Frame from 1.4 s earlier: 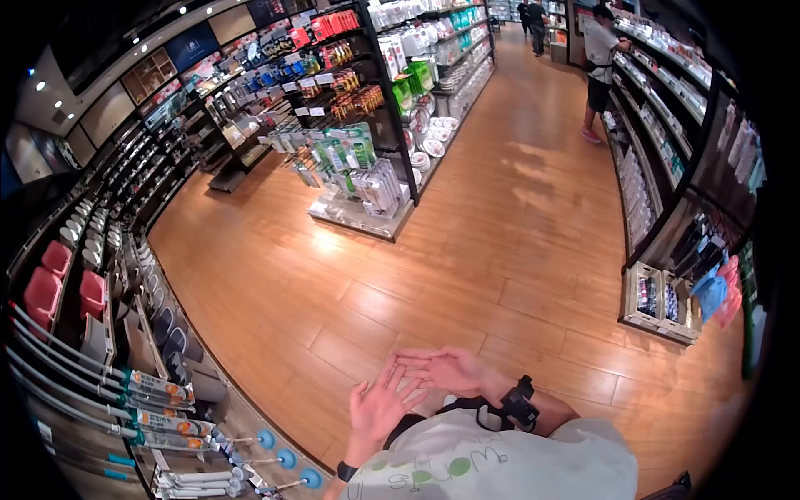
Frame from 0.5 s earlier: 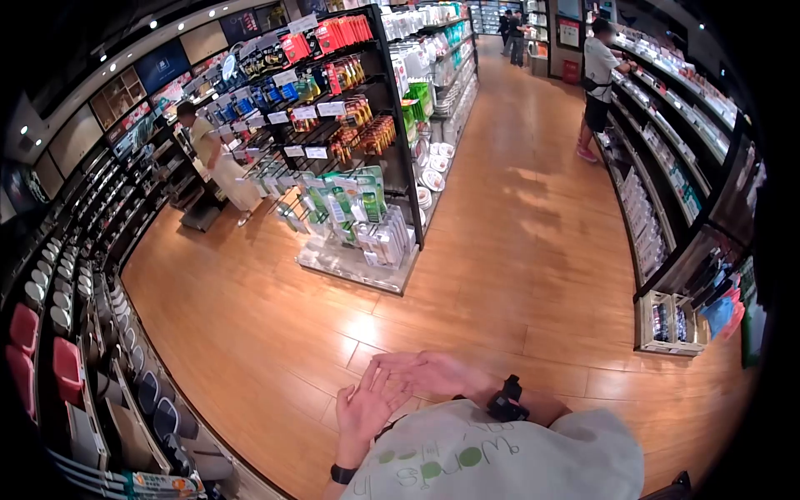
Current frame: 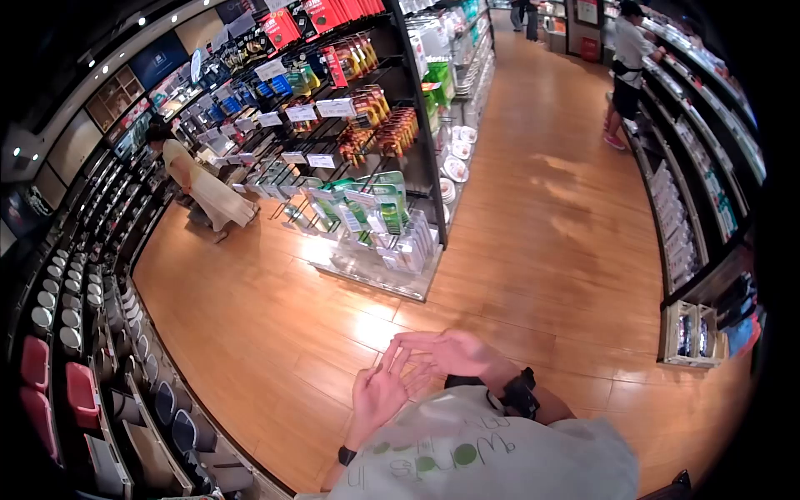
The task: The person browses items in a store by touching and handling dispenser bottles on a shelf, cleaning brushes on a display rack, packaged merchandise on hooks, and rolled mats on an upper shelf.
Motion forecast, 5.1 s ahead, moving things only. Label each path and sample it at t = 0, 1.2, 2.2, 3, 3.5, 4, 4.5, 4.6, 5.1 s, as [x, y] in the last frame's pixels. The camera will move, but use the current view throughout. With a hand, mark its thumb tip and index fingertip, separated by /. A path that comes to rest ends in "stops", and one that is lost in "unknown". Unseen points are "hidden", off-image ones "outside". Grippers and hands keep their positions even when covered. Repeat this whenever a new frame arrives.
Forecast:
left hand: [375, 368]/[398, 341] [330, 194]/[334, 188] [331, 187]/[331, 180] [333, 147]/[345, 153] [326, 156]/[332, 151] [325, 156]/[338, 153] [324, 141]/[339, 140] [325, 140]/[340, 141] [323, 147]/[336, 147]
right hand: [434, 339]/[399, 341] [362, 179]/[352, 184] [343, 194]/[349, 190] [340, 166]/[352, 151] [332, 173]/[355, 147] [336, 168]/[357, 145] [349, 143]/[349, 148] [346, 142]/[347, 148] [344, 139]/[344, 147]

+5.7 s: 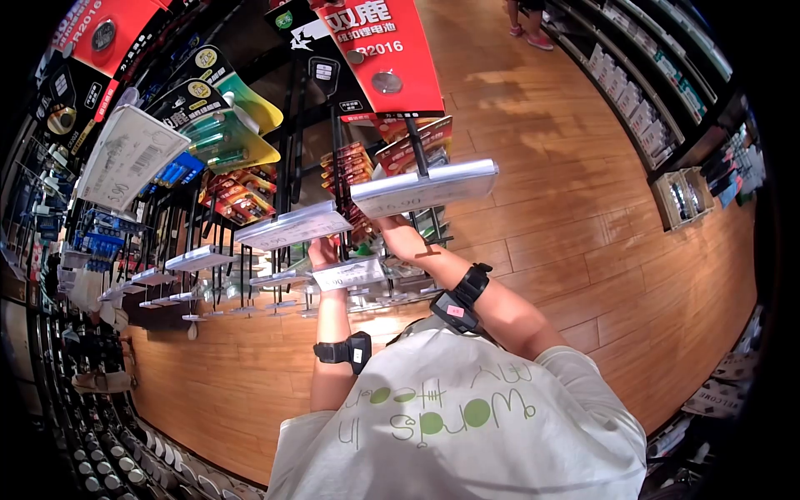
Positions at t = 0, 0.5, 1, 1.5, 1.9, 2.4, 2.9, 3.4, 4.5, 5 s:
red and gold battery packs: [349, 179] [348, 179] [351, 177] [349, 174] [348, 176] [349, 180] [358, 221] [358, 221] hidden hidden
left hand: [312, 235]/[325, 216] [299, 207]/[318, 193] [308, 198]/[323, 180] [302, 196]/[317, 176] [303, 192]/[326, 174] [311, 182]/[322, 166] [295, 228]/[312, 209] [357, 308]/[367, 313] [700, 313]/[702, 317] [714, 316]/[714, 323]
right hand: [370, 210]/[362, 212] [375, 214]/[368, 202] [371, 187]/[362, 185] [370, 189]/[365, 183] [363, 187]/[359, 173] [360, 171]/[359, 162] [386, 230]/[385, 202] [585, 318]/[576, 294] [695, 412]/[700, 397] [722, 371]/[723, 355]

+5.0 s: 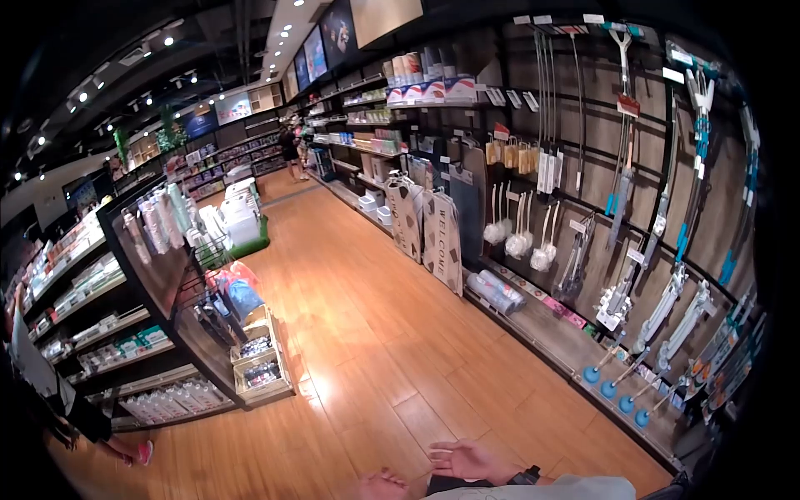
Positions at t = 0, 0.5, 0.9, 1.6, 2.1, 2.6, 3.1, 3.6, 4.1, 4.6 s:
left hand: [379, 472]/[387, 466] [360, 336]/[370, 335] [333, 342]/[342, 341] [359, 245]/[364, 245] [402, 212]/[406, 212] [437, 175]/[443, 174] [473, 147]/[480, 143] [496, 137]/[500, 138] stops
right hand: [453, 446]/[430, 451] [404, 325]/[390, 328] [383, 301]/[374, 305] [412, 247]/[407, 248] [449, 210]/[446, 209] [483, 183]/[481, 183] [496, 129]/[498, 124] stops

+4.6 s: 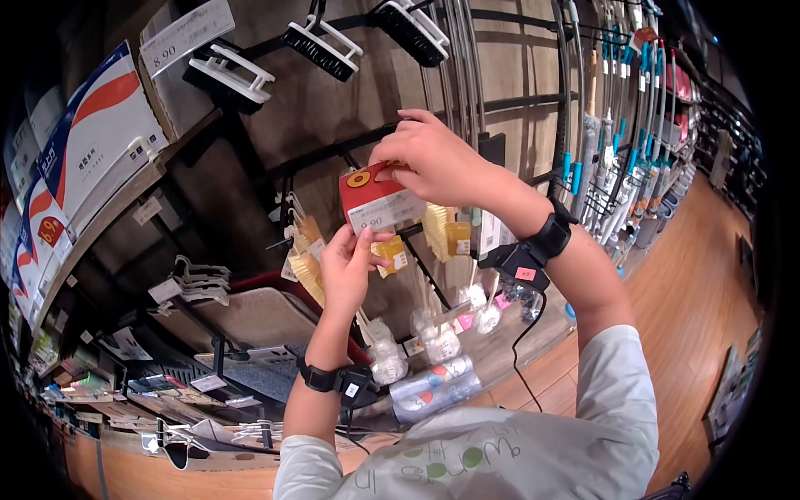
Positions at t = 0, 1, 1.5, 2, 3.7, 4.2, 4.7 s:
left hand: [368, 226]/[375, 222] [392, 280]/[403, 284] [396, 386]/[401, 388] [450, 432]/[452, 431] unknown
right hand: [393, 171]/[379, 167] [425, 236]/[401, 209] [483, 326]/[475, 299] [466, 395]/[454, 399] unknown

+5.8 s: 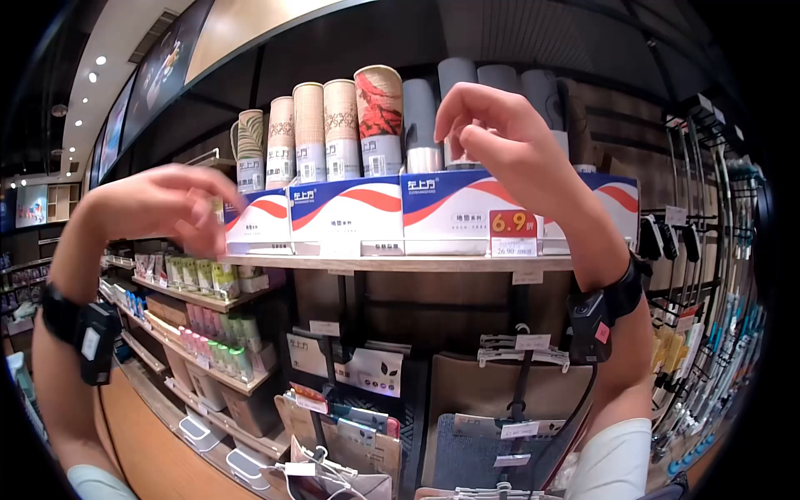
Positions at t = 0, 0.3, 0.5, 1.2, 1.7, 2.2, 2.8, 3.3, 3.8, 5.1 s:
left hand: [212, 203]/[236, 206] [301, 148]/[319, 140] [356, 175]/[371, 169] [411, 147]/[412, 145] [424, 149]/[422, 138] [397, 145]/[404, 138] [386, 142]/[396, 132] [386, 144]/[395, 132] [402, 135]/[415, 138] [398, 129]/[409, 133]
right hand: [463, 132]/[448, 139] [418, 122]/[416, 118] [431, 155]/[433, 133] [410, 162]/[417, 154] [400, 161]/[408, 139] [408, 151]/[438, 124] [407, 148]/[441, 125] [411, 145]/[421, 145] [411, 137]/[421, 132] [411, 161]/[434, 156]

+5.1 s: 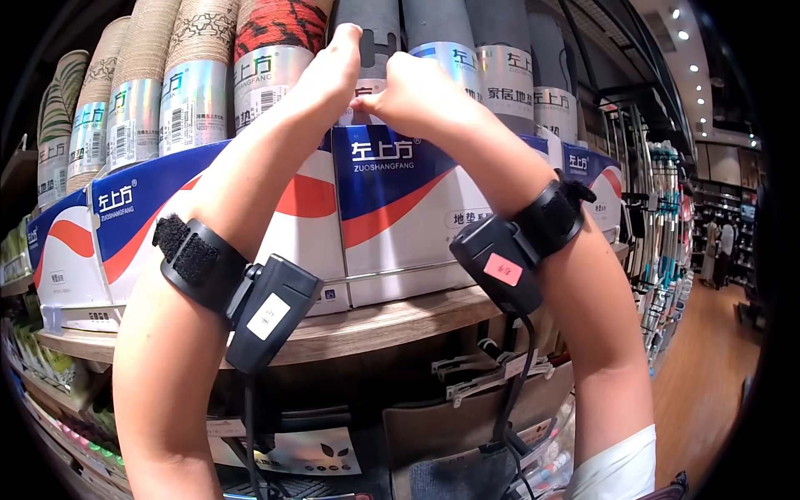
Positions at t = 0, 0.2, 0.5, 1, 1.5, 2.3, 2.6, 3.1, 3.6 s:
gray rolled mat with black lettering: [370, 52] [369, 55] [368, 58] [369, 58] [367, 55] [369, 43] [366, 49] [371, 54] [372, 28]
left hand: [348, 24]/[347, 51] [354, 4]/[334, 48] [355, 29]/[363, 56] [367, 17]/[347, 52] [351, 16]/[322, 50] [343, 8]/[365, 42] [330, 22]/[340, 54] [341, 29]/[356, 64] [380, 83]/[373, 57]
right hand: [353, 102]/[399, 97] [367, 101]/[401, 89] [376, 98]/[403, 79] [370, 98]/[395, 85] [349, 85]/[396, 61] [365, 61]/[415, 30] [359, 60]/[414, 41] [361, 77]/[393, 74] [396, 108]/[411, 66]

